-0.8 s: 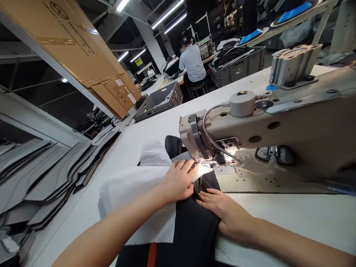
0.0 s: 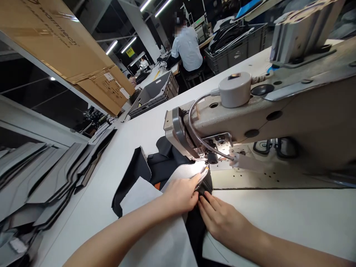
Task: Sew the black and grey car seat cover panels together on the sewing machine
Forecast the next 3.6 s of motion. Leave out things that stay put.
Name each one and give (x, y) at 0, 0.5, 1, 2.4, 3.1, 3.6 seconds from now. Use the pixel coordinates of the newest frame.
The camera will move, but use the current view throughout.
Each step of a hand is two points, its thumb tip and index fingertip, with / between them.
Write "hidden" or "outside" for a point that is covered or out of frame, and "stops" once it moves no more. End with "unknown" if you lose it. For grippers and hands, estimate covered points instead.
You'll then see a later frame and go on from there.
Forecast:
black and grey seat cover panels: (164, 208) (161, 215) (163, 212) (166, 210) (167, 212) (166, 214)
left hand: (198, 194)/(204, 174) (190, 174)/(190, 179) (188, 182)/(183, 171) (203, 187)/(207, 169) (201, 187)/(208, 165) (199, 180)/(207, 169)
right hand: (209, 214)/(197, 202) (200, 217)/(195, 192) (209, 216)/(202, 206) (212, 210)/(201, 198) (211, 210)/(200, 197) (209, 206)/(199, 192)

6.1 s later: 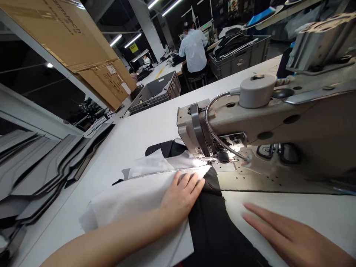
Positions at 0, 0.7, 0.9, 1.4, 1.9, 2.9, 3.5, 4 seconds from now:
black and grey seat cover panels: (170, 208) (169, 209) (174, 212) (183, 213) (182, 215) (177, 222) (178, 224) (180, 223)
left hand: (195, 192)/(203, 179) (210, 185)/(206, 186) (194, 184)/(204, 171) (207, 177)/(210, 175) (190, 167)/(194, 171) (201, 184)/(204, 184) (208, 184)/(207, 186) (209, 185)/(209, 188)

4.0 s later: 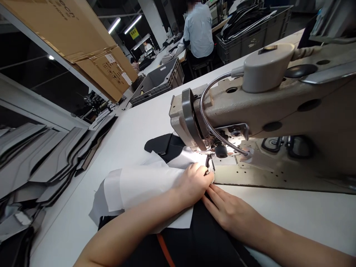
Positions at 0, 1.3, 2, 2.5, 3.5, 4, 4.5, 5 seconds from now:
black and grey seat cover panels: (175, 214) (178, 211) (182, 218) (184, 213) (187, 210) (188, 213) (188, 206) (187, 203)
left hand: (206, 178)/(206, 181) (194, 183)/(200, 169) (202, 189)/(208, 172) (204, 180)/(208, 160) (197, 188)/(202, 169) (203, 191)/(207, 168) (195, 186)/(208, 168) (203, 182)/(208, 163)
right hand: (214, 205)/(201, 194) (197, 190)/(193, 193) (217, 212)/(207, 211) (221, 197)/(208, 195) (233, 195)/(210, 192) (230, 191)/(211, 186) (238, 191)/(213, 192) (236, 183)/(213, 183)

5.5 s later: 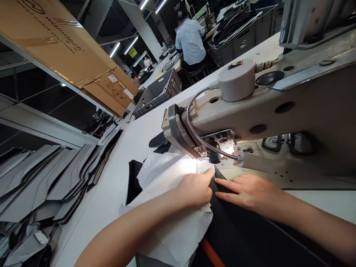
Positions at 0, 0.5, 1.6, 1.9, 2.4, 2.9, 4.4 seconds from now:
black and grey seat cover panels: (192, 215) (187, 211) (185, 213) (181, 203) (175, 201) (177, 207) (179, 206)
left hand: (205, 189)/(211, 169) (201, 206)/(207, 172) (203, 177)/(215, 179) (166, 158)/(169, 160) (161, 172)/(165, 167) (211, 198)/(200, 186) (207, 178)/(210, 169)
right hand: (236, 193)/(217, 193) (260, 206)/(231, 207) (249, 229)/(212, 219) (237, 207)/(219, 210) (191, 210)/(184, 207) unknown

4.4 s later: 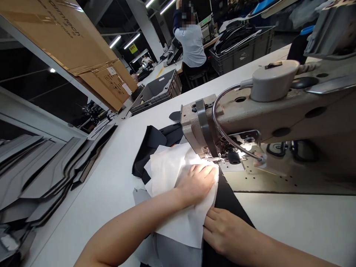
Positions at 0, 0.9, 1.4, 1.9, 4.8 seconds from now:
black and grey seat cover panels: (184, 208) (187, 210) (192, 209) stops
left hand: (213, 179)/(216, 170) (220, 180)/(212, 168) (209, 199)/(211, 173) (206, 189)/(217, 170) outside
right hand: (207, 232)/(206, 235) (209, 229)/(206, 232) (269, 241)/(235, 236) (216, 229)/(203, 220) (342, 242)/(321, 227)

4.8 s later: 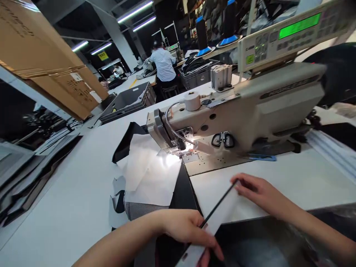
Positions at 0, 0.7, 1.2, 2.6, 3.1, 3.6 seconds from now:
black and grey seat cover panels: (159, 189) (157, 191) (156, 192) (156, 202) (161, 197) (162, 198)
long white plastic strip with black edge: (211, 222) (205, 206) (195, 215) hidden hidden hidden
right hand: (236, 186)/(233, 184) (197, 195)/(190, 175) (184, 200)/(182, 179) (181, 203)/(172, 196) (190, 198)/(177, 188) (191, 212)/(173, 199)

